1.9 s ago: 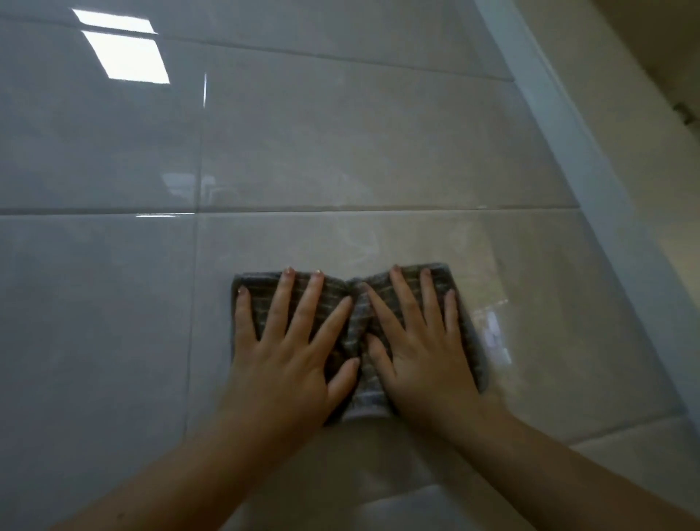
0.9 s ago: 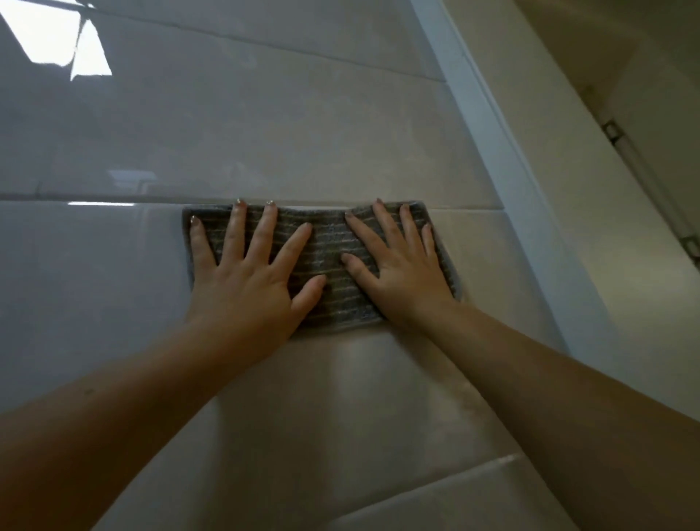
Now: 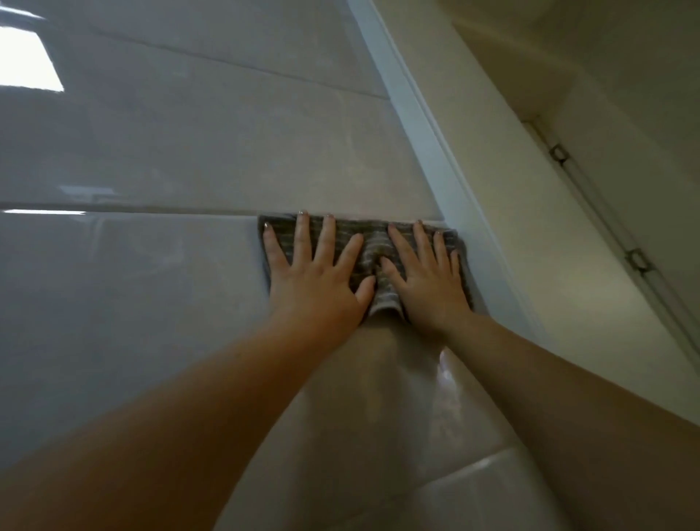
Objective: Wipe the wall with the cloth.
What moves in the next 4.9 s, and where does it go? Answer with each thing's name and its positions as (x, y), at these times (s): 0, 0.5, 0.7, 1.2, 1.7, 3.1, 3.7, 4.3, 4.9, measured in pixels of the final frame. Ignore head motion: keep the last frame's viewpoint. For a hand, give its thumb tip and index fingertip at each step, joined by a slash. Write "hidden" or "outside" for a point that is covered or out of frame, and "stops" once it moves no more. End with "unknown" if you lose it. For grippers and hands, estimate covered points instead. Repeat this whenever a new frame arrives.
gray striped cloth: (369, 266) (361, 248) (378, 279) (330, 383) outside outside (343, 474) outside outside
left hand: (375, 272)/(357, 224) (365, 256)/(349, 209) (382, 285)/(366, 234) (325, 392)/(314, 315) outside outside/(354, 516) (342, 510)/(313, 412) outside/(399, 515) outside
right hand: (381, 259)/(391, 224) (377, 251)/(387, 216) (398, 283)/(405, 243) (355, 376)/(368, 320) (0, 472)/(71, 371) outside/(435, 485) (364, 460)/(382, 387) outside/(453, 461) outside

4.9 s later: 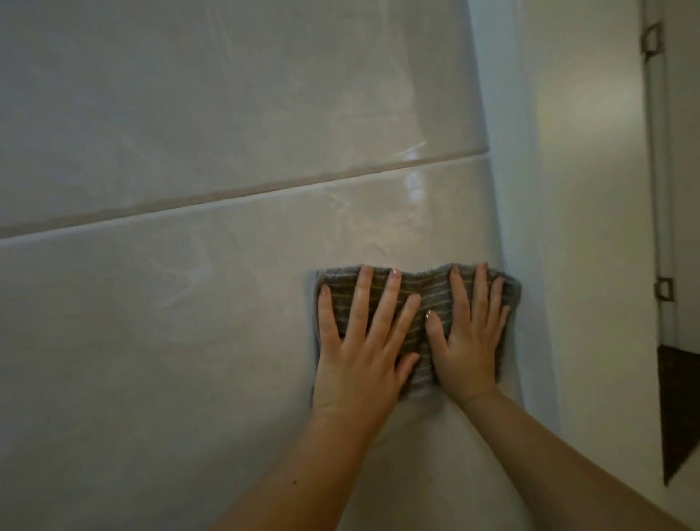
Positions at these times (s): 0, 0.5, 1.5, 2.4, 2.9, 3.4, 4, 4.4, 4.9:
gray striped cloth: (413, 332) (319, 282) (192, 343) (55, 299) (127, 489) (241, 446) (278, 425) (413, 322) (382, 383)
left hand: (408, 350)/(405, 291) (320, 299)/(306, 233) (164, 371)/(146, 292) (38, 337)/outside (117, 508)/(77, 444) (227, 465)/(193, 404) (286, 440)/(261, 384) (413, 338)/(402, 284) (375, 395)/(369, 340)
right hand: (427, 311)/(452, 269) (340, 271)/(360, 219) (204, 324)/(209, 260) (74, 286)/(83, 210) (141, 460)/(132, 399) (251, 423)/(244, 371) (296, 405)/(288, 352) (426, 306)/(437, 261) (397, 367)/(418, 319)

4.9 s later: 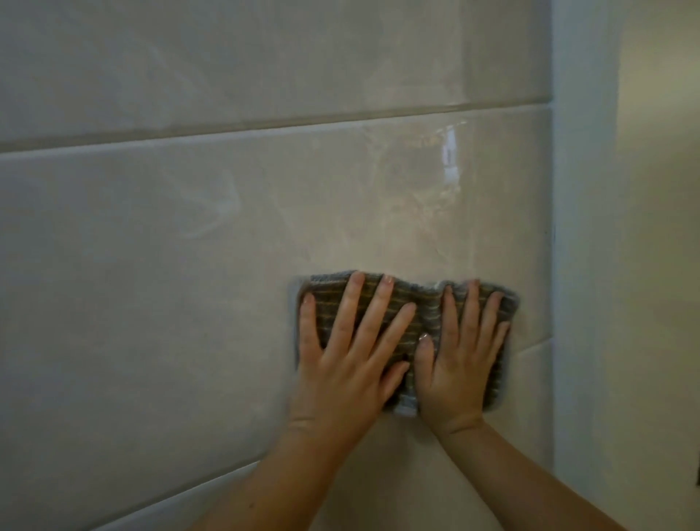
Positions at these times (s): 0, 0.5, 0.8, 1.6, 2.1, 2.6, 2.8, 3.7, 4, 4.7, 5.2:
gray striped cloth: (405, 344) (378, 221) (303, 385) outside outside outside outside outside outside outside outside
left hand: (396, 354)/(395, 299) (370, 249)/(362, 181) (286, 408)/(283, 347) outside outside outside outside outside outside outside outside
right hand: (422, 330)/(449, 283) (396, 220)/(421, 166) (318, 370)/(323, 315) outside outside outside outside outside outside outside outside

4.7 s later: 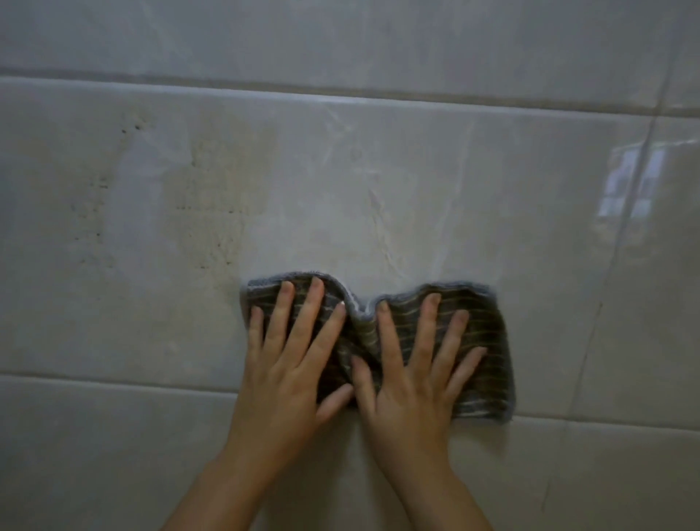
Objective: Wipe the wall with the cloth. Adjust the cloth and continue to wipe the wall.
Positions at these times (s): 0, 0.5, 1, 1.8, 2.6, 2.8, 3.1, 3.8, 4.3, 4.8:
gray striped cloth: (377, 353) (411, 358) (382, 389) (378, 425) outside (417, 517) outside outside outside outside
left hand: (358, 382)/(341, 304) (348, 372)/(365, 310) (396, 355)/(393, 300) (362, 349)/(388, 315) (477, 481)/(437, 440) (408, 400)/(428, 400) (401, 373)/(424, 366) (359, 360)/(385, 320) (319, 415)/(352, 424) (338, 413)/(355, 411)
right hand: (360, 359)/(392, 304) (374, 334)/(439, 281) (410, 332)/(395, 305) (426, 395)/(440, 364) (490, 373)/(464, 368) (471, 410)/(479, 347) (431, 430)/(422, 431) (584, 394)/(544, 398) (561, 461)/(531, 416) (596, 500)/(515, 456)

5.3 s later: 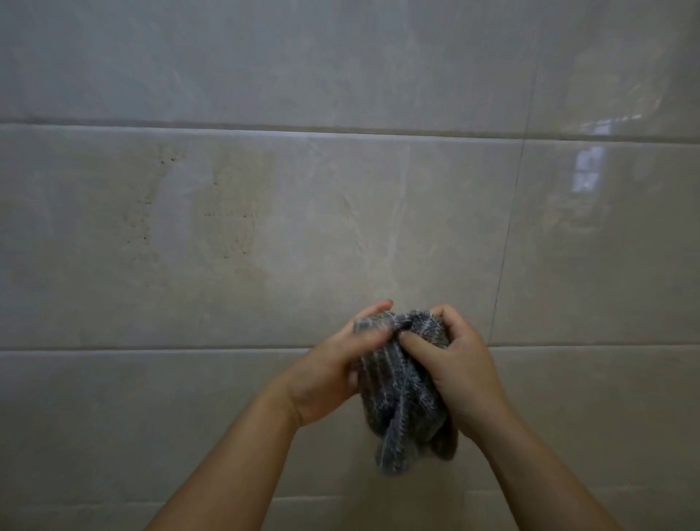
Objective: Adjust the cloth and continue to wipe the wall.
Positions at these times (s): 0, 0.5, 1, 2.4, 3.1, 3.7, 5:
gray striped cloth: (404, 385) (373, 374) (420, 248) (265, 284) (217, 182) (141, 151) (1, 188)
left hand: (397, 332)/(404, 309) (410, 317)/(430, 318) (345, 246)/(353, 204) (135, 291)/(116, 253) (112, 298)/(82, 259) (53, 313)/(28, 278) outside
right hand: (399, 331)/(416, 334) (392, 378)/(405, 341) (406, 257)/(410, 219) (233, 296)/(214, 258) (167, 191)/(154, 145) (88, 169)/(68, 116) outside

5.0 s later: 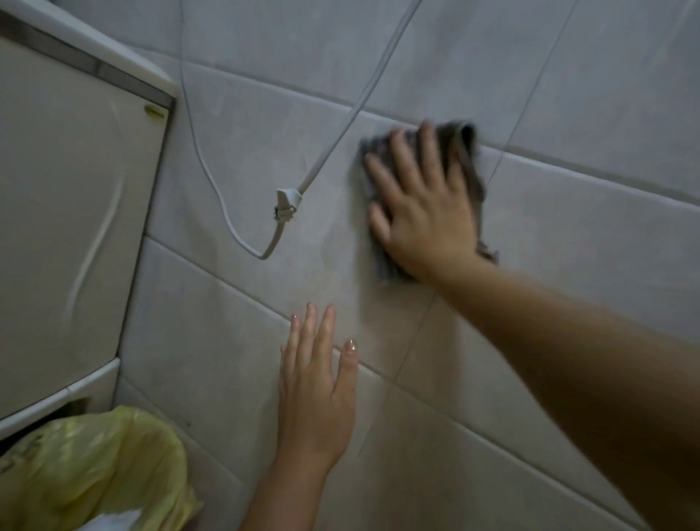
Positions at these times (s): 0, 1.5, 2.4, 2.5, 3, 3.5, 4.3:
gray striped cloth: (422, 200) (530, 330) (601, 365) (556, 399) (653, 349) outside outside
left hand: (346, 348)/(333, 307) (366, 358)/(350, 314) (464, 386)/(437, 336) (470, 384)/(443, 334) (482, 383)/(455, 331) (498, 403)/(468, 347) (602, 485)/(563, 407)
right hand: (373, 205)/(377, 155) (468, 319)/(463, 269) (540, 344)/(557, 292) (516, 399)/(516, 349) (589, 325)/(624, 275) (635, 378)/(662, 329) (667, 434)/(697, 385)

